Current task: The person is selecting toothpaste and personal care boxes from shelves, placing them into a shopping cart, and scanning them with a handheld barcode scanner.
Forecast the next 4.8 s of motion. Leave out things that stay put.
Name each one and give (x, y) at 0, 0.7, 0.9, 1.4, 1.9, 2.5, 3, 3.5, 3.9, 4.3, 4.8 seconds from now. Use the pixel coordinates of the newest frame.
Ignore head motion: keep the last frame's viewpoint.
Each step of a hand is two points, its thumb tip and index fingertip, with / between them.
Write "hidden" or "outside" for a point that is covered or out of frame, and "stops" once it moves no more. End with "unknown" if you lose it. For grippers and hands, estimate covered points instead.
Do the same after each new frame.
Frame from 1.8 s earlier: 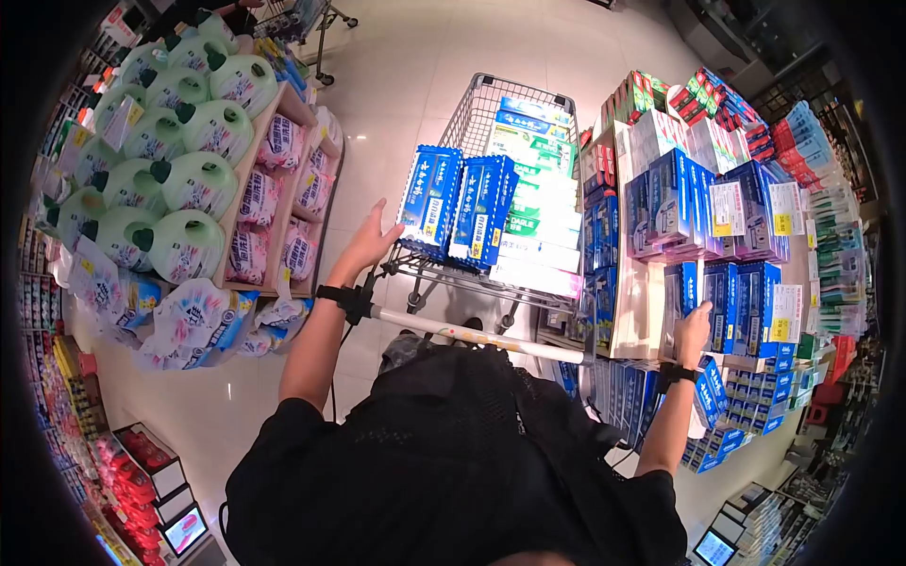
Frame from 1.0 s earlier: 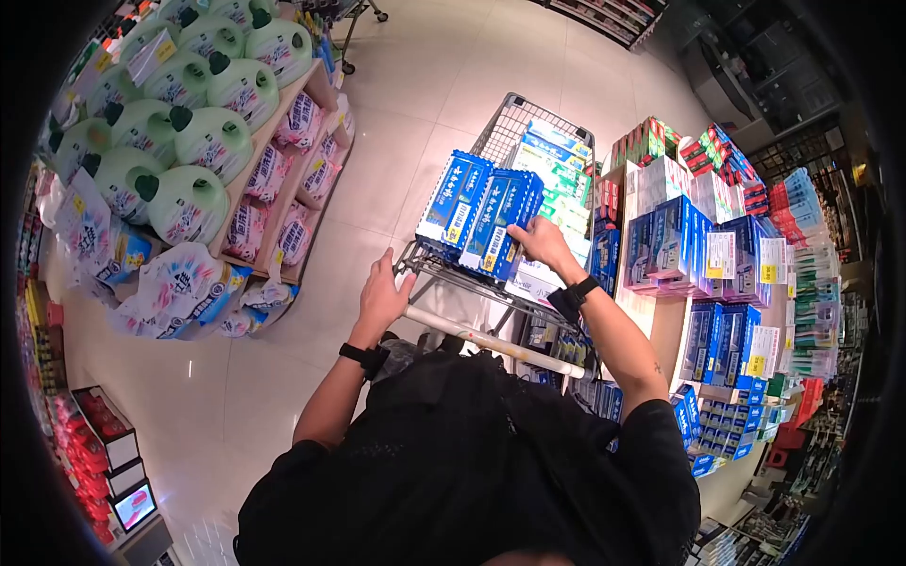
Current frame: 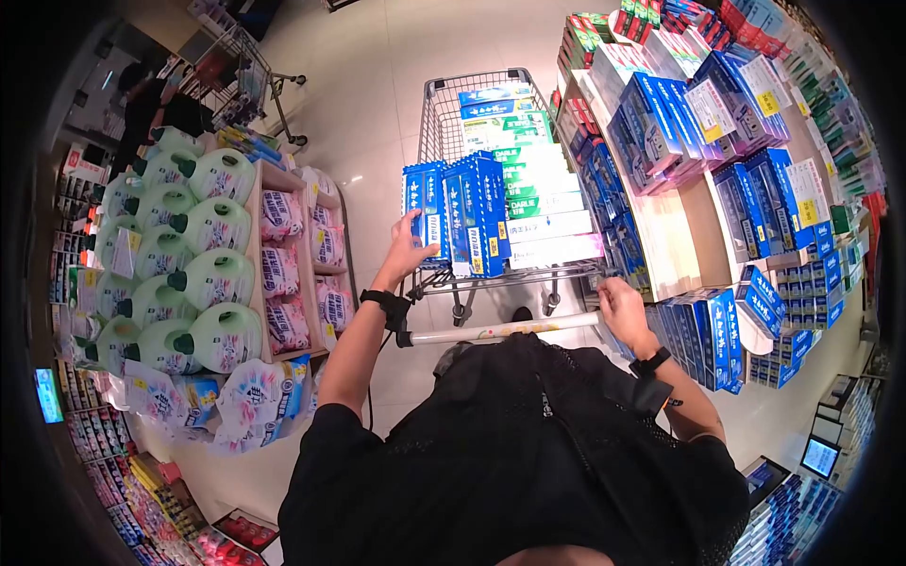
metal shopping cart: (495, 198) (501, 186) (501, 186) (501, 186) (501, 186) (501, 186) (501, 186) (505, 194) (496, 187) (489, 176) (494, 157)
blue toothpaste multipack: (486, 212) (479, 204) (493, 194) (688, 223) (678, 225) (688, 222) stops
left hand: (438, 246)/(415, 205) (430, 238)/(412, 217) (430, 237)/(413, 218) (427, 236)/(408, 216) (427, 235)/(409, 216) (438, 251)/(411, 227) (434, 238)/(398, 222) (413, 315)/(386, 305) (403, 288)/(388, 285) (405, 281)/(395, 282) (404, 253)/(398, 249)
right hand: (604, 291)/(603, 288) (470, 231)/(496, 209) (508, 212)/(517, 197) (699, 223)/(703, 226) (689, 235)/(695, 229) (691, 218)/(705, 229) (571, 223)/(590, 228) (593, 291)/(599, 287) (597, 284)/(602, 285) (599, 267)/(603, 267) (593, 237)/(596, 238)

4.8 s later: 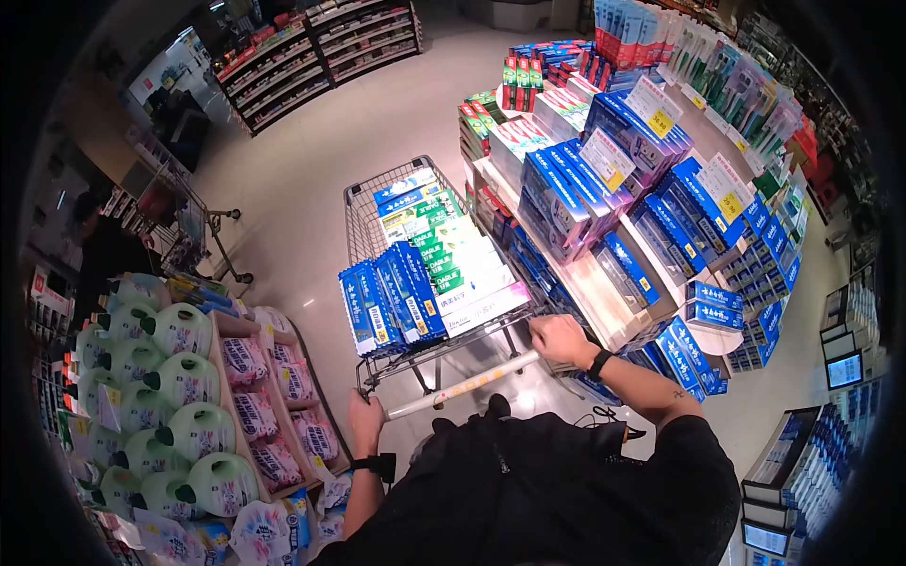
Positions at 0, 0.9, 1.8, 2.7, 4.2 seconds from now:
metal shopping cart: (428, 276) (397, 225) (374, 161) (341, 143) (344, 139)
left hand: (370, 394)/(363, 391) (326, 318)/(323, 313) (337, 208)/(339, 199) (348, 190)/(344, 203) (293, 199)/(276, 184)
right hand: (537, 332)/(541, 331) (479, 280)/(484, 280) (398, 209)/(401, 213) (427, 164)/(430, 167) (503, 149)/(526, 127)

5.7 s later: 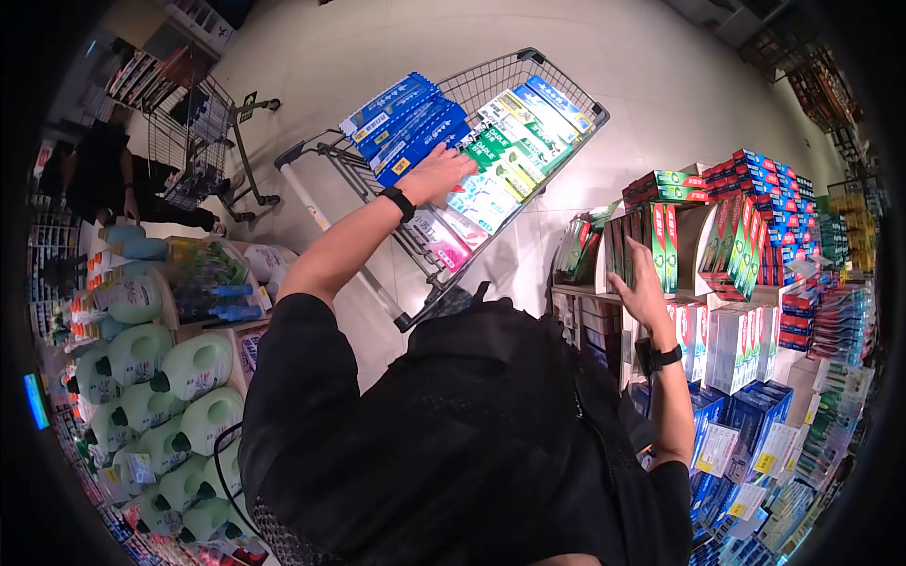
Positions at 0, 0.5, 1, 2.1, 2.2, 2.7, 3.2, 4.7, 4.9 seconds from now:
metal shopping cart: (460, 170) (460, 170) (460, 170) (460, 170) (460, 170) (460, 170) (460, 170) (469, 149) (466, 145)
pair of red-and-white Colgate boxes: (470, 198) (469, 197) (454, 183) (448, 184) (444, 189) (451, 193) stops
pair of red-and-white Colgate boxes: hidden (700, 317) (700, 317) (685, 307) (681, 307) (669, 323) (539, 206) (474, 167) (474, 167)
left hand: (447, 197)/(472, 169) (450, 188)/(481, 164) (451, 191)/(468, 158) (462, 213)/(469, 184) (460, 220)/(466, 193) (454, 254)/(463, 230) (382, 249)/(375, 233) (370, 226)/(366, 214) (366, 225)/(361, 214)
right hand: (612, 272)/(630, 235) (676, 334)/(697, 325) (676, 318)/(702, 311) (646, 319)/(681, 312) (647, 321)/(682, 316) (655, 339)/(687, 325) (556, 242)/(575, 195) (681, 305)/(698, 297) (683, 311)/(697, 301)

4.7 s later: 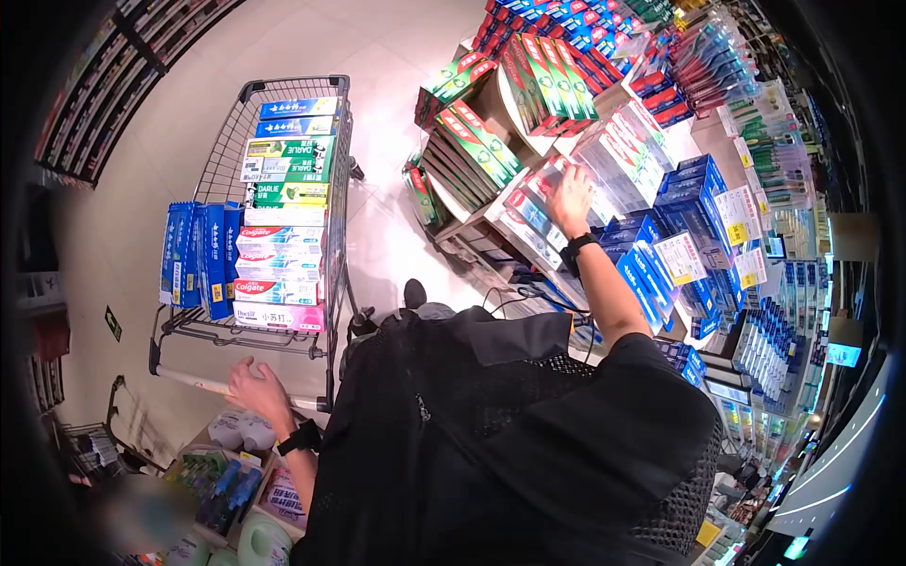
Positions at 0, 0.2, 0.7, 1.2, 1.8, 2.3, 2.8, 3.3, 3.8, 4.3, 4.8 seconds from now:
red-and-white Colgate box: hidden hidden (531, 219) (526, 216) (528, 221) (424, 246) (276, 324) (270, 300) (267, 287) stops
left hand: (257, 364)/(247, 357) (254, 365)/(244, 359) (256, 366)/(245, 361) (254, 368)/(244, 363) (244, 367)/(223, 359) (420, 274)/(401, 229) (264, 348)/(244, 322) (241, 304)/(245, 269) (244, 310)/(236, 277) (256, 310)/(242, 282) (260, 312)/(246, 287)
right hand: (558, 182)/(569, 162) (564, 186)/(570, 166) (529, 221)/(531, 192) (522, 245)/(535, 205) (520, 230)/(526, 207) (437, 272)/(420, 221) (537, 222)/(544, 204) (518, 224)/(530, 207) (555, 199)/(572, 171) (547, 204)/(570, 173) (546, 212)/(573, 174)

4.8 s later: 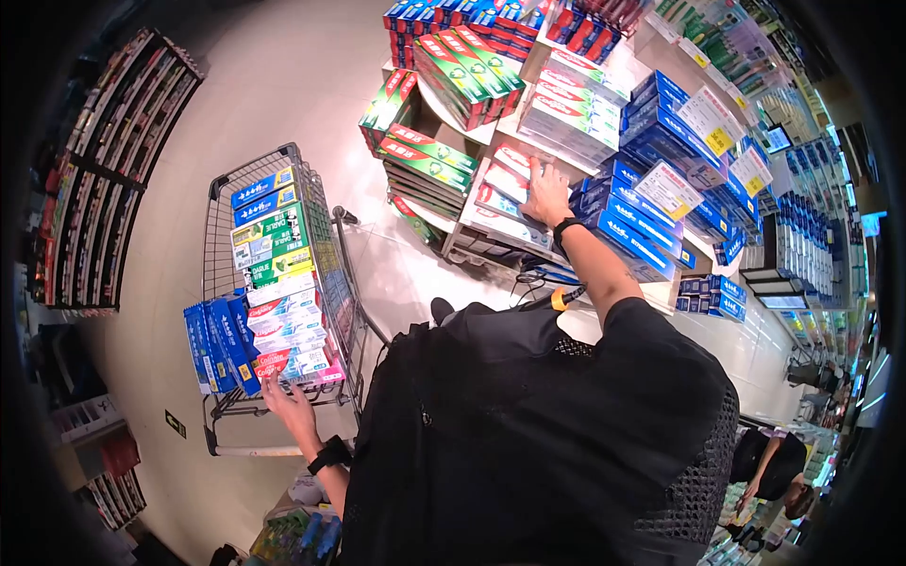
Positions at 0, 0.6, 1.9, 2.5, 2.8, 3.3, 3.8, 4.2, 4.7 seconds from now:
red-and-white Colgate box: (290, 364) (304, 393) (304, 393) (304, 393) (304, 393) (304, 393) (304, 393) hidden hidden
pair of red-and-white Colgate boxes: (521, 180) (498, 197) (275, 337) (280, 311) (280, 315) (288, 350) stops
red-and-white Colgate box: hidden hidden hidden (522, 163) (517, 163) (499, 190) (412, 292) (314, 394) (292, 375)
left hand: (294, 385)/(274, 367) (300, 420)/(277, 408) (296, 382)/(266, 362) (293, 345)/(272, 327) (303, 332)/(282, 314) (332, 323)/(305, 296) (390, 330)/(367, 305) (287, 408)/(278, 387) (273, 386)/(256, 364)
right hand: (523, 204)/(535, 157) (511, 230)/(520, 181) (301, 345)/(282, 310) (527, 183)/(534, 157) (531, 175)/(536, 160) (531, 208)/(528, 185) (472, 238)/(459, 216) (533, 238)/(531, 214) (505, 234)/(506, 216)

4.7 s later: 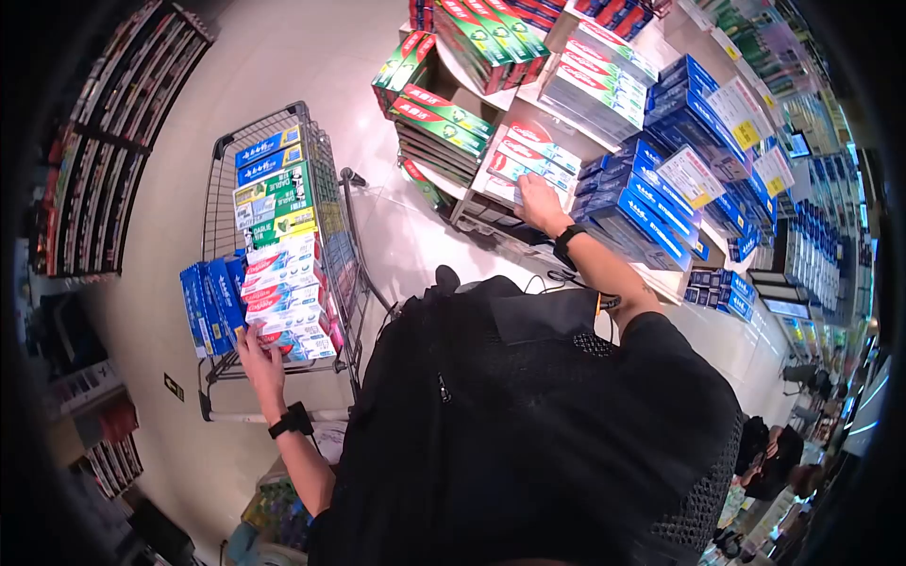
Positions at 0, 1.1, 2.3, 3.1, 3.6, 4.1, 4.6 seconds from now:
red-and-white Colgate box: (290, 333) (302, 347) (302, 347) hidden hidden hidden hidden
red-and-white Colgate box: (535, 158) (528, 156) (287, 298) (295, 252) (281, 239) stops
left hand: (271, 344)/(254, 320) (300, 323)/(284, 301) (282, 333)/(260, 307) (268, 240)/(270, 218) (277, 261)/(272, 245) (303, 298)/(295, 279) (335, 308)/(324, 285)
right hand: (521, 203)/(524, 184) (525, 163)/(524, 149) (445, 211)/(434, 182) (505, 200)/(510, 192) (517, 169)/(522, 151) (533, 147)/(536, 129) (549, 154)/(555, 137)

